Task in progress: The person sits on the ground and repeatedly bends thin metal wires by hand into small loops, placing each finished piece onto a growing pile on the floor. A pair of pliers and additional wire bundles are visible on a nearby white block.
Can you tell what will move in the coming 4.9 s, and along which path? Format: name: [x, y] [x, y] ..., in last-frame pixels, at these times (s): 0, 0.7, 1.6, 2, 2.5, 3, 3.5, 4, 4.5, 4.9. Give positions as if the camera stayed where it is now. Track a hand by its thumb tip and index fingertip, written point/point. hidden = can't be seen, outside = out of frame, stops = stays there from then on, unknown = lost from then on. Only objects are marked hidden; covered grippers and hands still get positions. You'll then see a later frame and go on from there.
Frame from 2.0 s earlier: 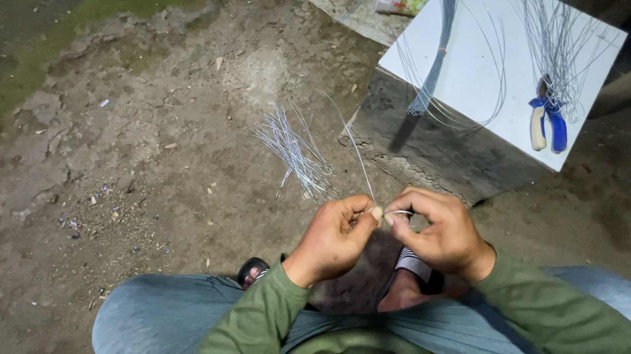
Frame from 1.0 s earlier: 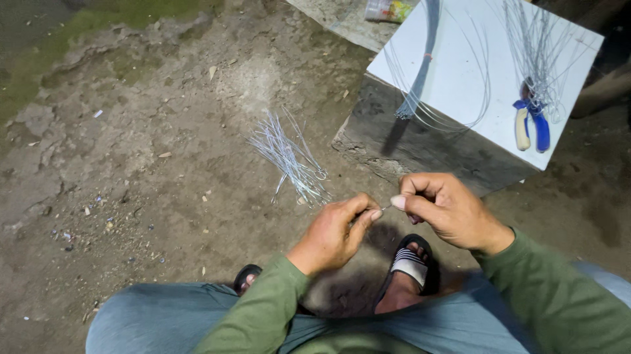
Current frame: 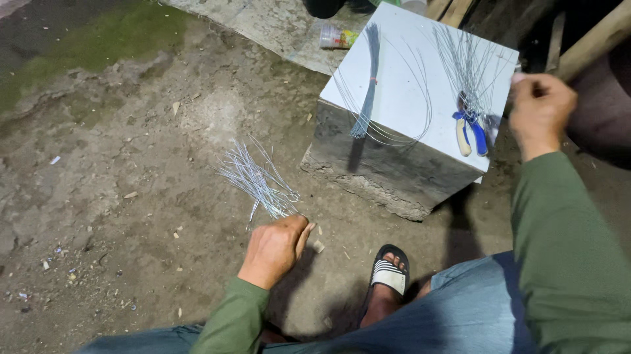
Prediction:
thin metal wire: hidden hidden [421, 92] [399, 147] [299, 220] [315, 274] [304, 315] [306, 309] outside outside
left hand: [310, 227]/[299, 231] [313, 235]/[304, 234] [314, 245]/[303, 245] [290, 211]/[298, 200] [117, 202]/[129, 182] [172, 217]/[166, 201] [177, 230]/[196, 218] [151, 227]/[165, 214] [264, 241]/[277, 225] [307, 277]/[313, 259]
right hand: [521, 75]/[515, 76] [464, 97]/[470, 96] [444, 105]/[448, 105] [411, 132]/[415, 129] [293, 240]/[288, 213] [313, 206]/[305, 189] [277, 262]/[266, 246] [293, 272]/[278, 250] [315, 252]/[308, 226] [318, 268]/[311, 251]

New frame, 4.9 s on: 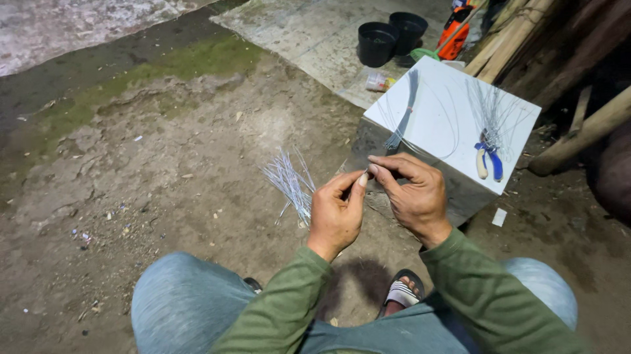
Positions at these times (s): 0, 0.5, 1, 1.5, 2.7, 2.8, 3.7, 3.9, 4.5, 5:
thin metal wire: [340, 258] [348, 235] [341, 213] [318, 192] [308, 183] [308, 180] [299, 182] [335, 156] [303, 184] [319, 186]
left hand: [364, 179]/[367, 175] [314, 154]/[325, 152] [316, 146]/[326, 143] [294, 137]/[302, 136] [258, 121]/[267, 118] [257, 120]/[267, 115] [359, 181]/[358, 181] [361, 179]/[364, 180] [360, 171]/[359, 172] [359, 179]/[355, 182]
right hand: [374, 168]/[372, 158] [337, 217]/[334, 208] [339, 199]/[335, 204] [330, 199]/[328, 206] [339, 206]/[339, 214] [341, 206]/[341, 214] [367, 182]/[368, 184] [371, 183]/[367, 188] [372, 178]/[369, 183] [365, 185]/[366, 188]

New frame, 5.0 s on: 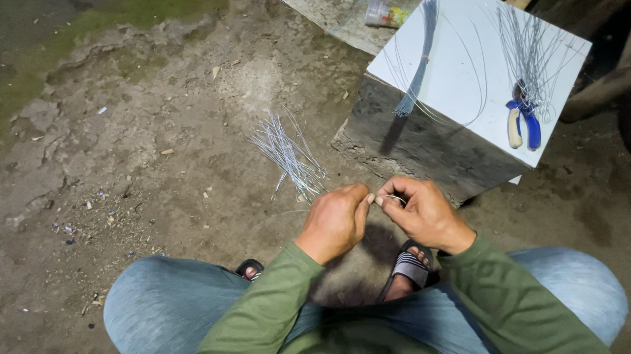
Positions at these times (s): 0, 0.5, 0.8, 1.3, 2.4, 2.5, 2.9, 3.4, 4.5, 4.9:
thin metal wire: [314, 206] [352, 161] [319, 106] [331, 105] [380, 198] [332, 111] [368, 198] [373, 194] [408, 207] [488, 149]
left hand: [368, 198]/[363, 201] [375, 198]/[372, 214] [368, 192]/[359, 200] [373, 206]/[365, 214] [377, 200]/[369, 205] [374, 199]/[367, 206] [370, 212]/[366, 228] [364, 193]/[365, 165] [399, 217]/[395, 236] [369, 195]/[364, 199]
right hand: [376, 201]/[377, 204] [386, 216]/[381, 202] [392, 198]/[380, 193] [388, 206]/[386, 205] [389, 199]/[384, 204] [388, 200]/[386, 202] [391, 227]/[382, 211] [394, 191]/[395, 189] [414, 196]/[437, 204] outside

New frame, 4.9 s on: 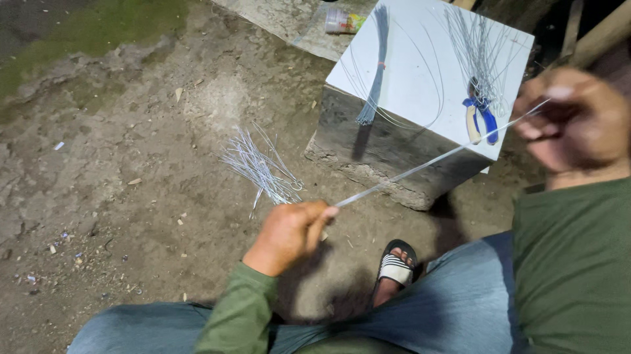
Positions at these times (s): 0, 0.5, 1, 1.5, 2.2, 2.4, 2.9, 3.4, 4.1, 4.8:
thin metal wire: [439, 158] [545, 26] [502, 55] hidden hidden hidden hidden hidden hidden hidden
thin metal wire: hidden hidden hidden hidden [429, 114] [434, 79] [347, 192] [333, 201] [356, 263] [304, 281]
left hand: [332, 216]/[328, 219] [306, 198]/[297, 204] [318, 206]/[309, 208] [320, 210]/[312, 209] [320, 217]/[312, 214] [326, 209]/[312, 209] [220, 170]/[219, 152] [184, 183]/[187, 163] [259, 179]/[272, 174] [204, 174]/[216, 163]
right hand: [570, 83]/[569, 119] [554, 51]/[551, 48] [505, 83]/[506, 81] [489, 85]/[499, 85] [427, 106]/[427, 101] [446, 78]/[450, 80] [335, 223]/[334, 213] [336, 190]/[334, 161] [331, 201]/[318, 182] [325, 248]/[303, 238]

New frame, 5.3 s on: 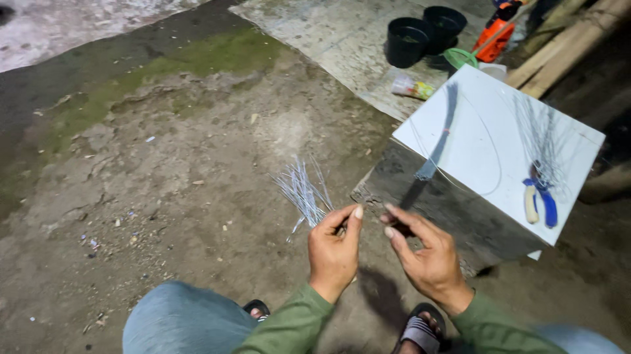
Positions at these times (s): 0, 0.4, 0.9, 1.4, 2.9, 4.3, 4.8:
thin metal wire: [360, 275] [387, 217] [358, 271] [363, 294] [328, 256] [339, 199] [310, 249]
left hand: [359, 211]/[360, 205] [380, 225]/[381, 218] [360, 214]/[365, 208] [332, 203]/[342, 201] [288, 185]/[294, 183] [324, 199]/[306, 190] [379, 247]/[379, 241]
right hand: [388, 234]/[390, 208] [398, 229]/[396, 207] [379, 246]/[378, 224] [357, 269]/[351, 259] [356, 278]/[355, 288] [384, 246]/[387, 250] [387, 251]/[392, 248]

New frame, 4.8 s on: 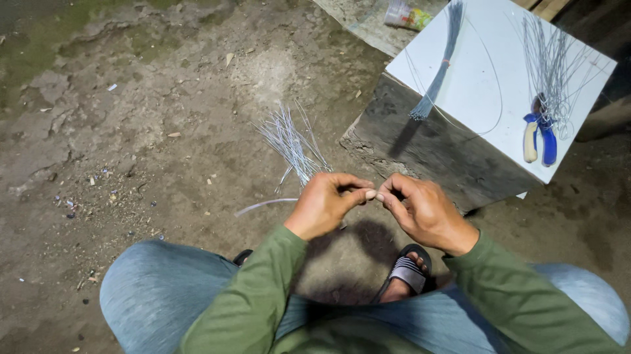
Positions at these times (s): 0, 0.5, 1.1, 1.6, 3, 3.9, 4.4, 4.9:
thin metal wire: [296, 200] [309, 153] [299, 202] [332, 202] [392, 204] [392, 201] [375, 165] [382, 193]
left hand: [372, 194]/[372, 188] [369, 181]/[369, 179] [370, 186]/[369, 186] [379, 199]/[370, 201] [393, 202]/[378, 208] [386, 203]/[376, 206] [388, 204]/[385, 221] [372, 192]/[369, 206]
right hand: [380, 198]/[386, 195] [393, 187]/[385, 194] [383, 194]/[381, 199] [386, 200]/[387, 202] [401, 202]/[397, 209] [400, 204]/[393, 207] [398, 212]/[398, 203] [392, 201]/[392, 186]

